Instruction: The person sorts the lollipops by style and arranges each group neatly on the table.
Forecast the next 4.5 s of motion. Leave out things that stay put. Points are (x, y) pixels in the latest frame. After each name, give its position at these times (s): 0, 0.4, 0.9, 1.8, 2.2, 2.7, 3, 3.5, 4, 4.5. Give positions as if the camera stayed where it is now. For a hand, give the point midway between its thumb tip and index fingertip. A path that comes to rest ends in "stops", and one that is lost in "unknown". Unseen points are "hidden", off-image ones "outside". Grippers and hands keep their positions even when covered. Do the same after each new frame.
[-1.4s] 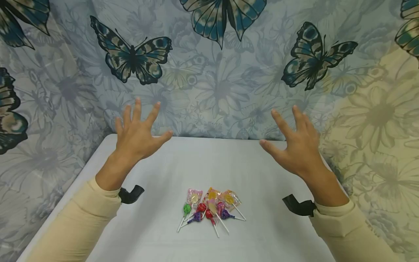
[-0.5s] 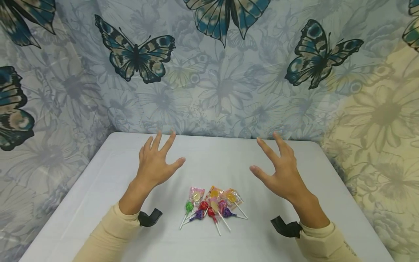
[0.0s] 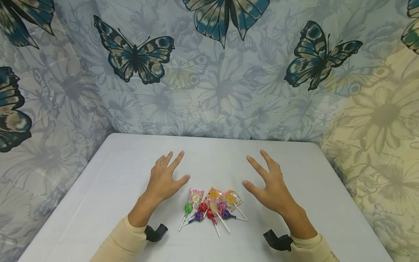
flat lollipop in pink wrapper: (195, 197) (195, 197) (195, 197) (196, 197) (195, 197) (195, 191) (190, 179) (185, 155) (184, 144) (181, 148)
left hand: (191, 164) (196, 178) (198, 190) (200, 201) (199, 200) (197, 191) (192, 180) (186, 156) (186, 144) (182, 147)
right hand: (252, 172) (244, 180) (240, 188) (237, 201) stops

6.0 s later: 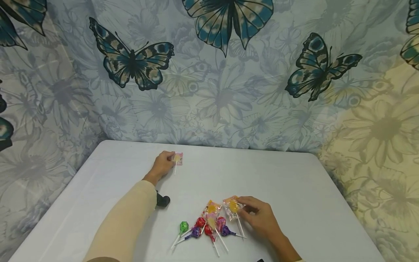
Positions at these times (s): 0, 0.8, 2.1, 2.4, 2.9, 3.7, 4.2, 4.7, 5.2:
flat lollipop in orange wrapper: (233, 207) (235, 190) (208, 144) (204, 144) (200, 149) (195, 158) (194, 159) stops
right hand: (243, 207) (247, 192) (219, 144) (213, 145) (208, 149) (204, 157) (202, 159) (204, 157) (212, 145)

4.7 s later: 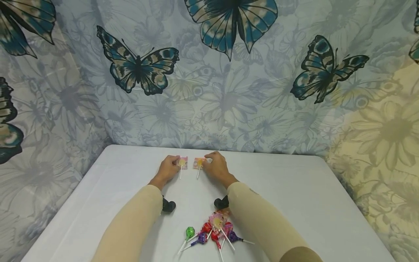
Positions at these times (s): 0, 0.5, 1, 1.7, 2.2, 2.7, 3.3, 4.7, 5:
right hand: (209, 160) (217, 148) (227, 149) (241, 175) (237, 200) (229, 211) (220, 225) (217, 231) (220, 228)

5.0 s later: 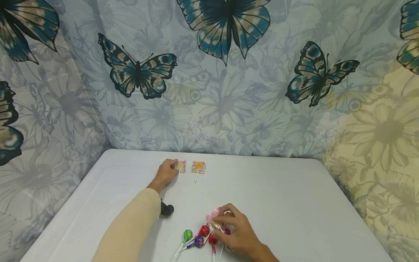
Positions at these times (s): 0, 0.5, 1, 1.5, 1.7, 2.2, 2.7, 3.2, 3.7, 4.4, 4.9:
flat lollipop in pink wrapper: (215, 221) (219, 213) (228, 191) (233, 169) (232, 161) (227, 150) (222, 155) (219, 161) (217, 166) stops
right hand: (217, 228) (223, 219) (234, 196) (238, 173) (237, 164) (231, 152) (227, 156) (224, 162) (221, 167) (221, 167) (227, 158)

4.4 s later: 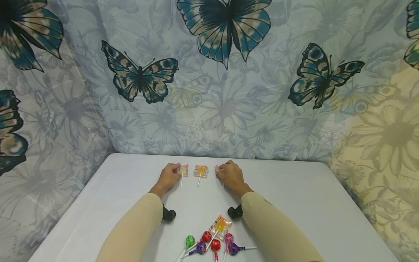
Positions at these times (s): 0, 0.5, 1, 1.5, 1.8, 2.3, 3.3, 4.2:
right hand: (224, 171) (230, 162) (233, 163) (238, 177) (240, 189) (233, 207) (224, 224) (220, 230)

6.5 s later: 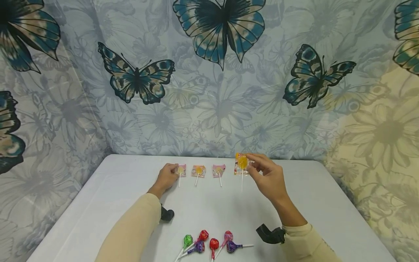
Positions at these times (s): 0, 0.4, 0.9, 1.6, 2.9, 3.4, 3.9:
flat lollipop in orange wrapper: (242, 163) (246, 157) (243, 156) (239, 164) (237, 170) stops
left hand: (183, 171) (182, 171) (183, 170) (183, 171) (183, 169) (178, 163) (180, 162)
right hand: (254, 162) (256, 155) (253, 155) (248, 162) (246, 169) (252, 161) (256, 163)

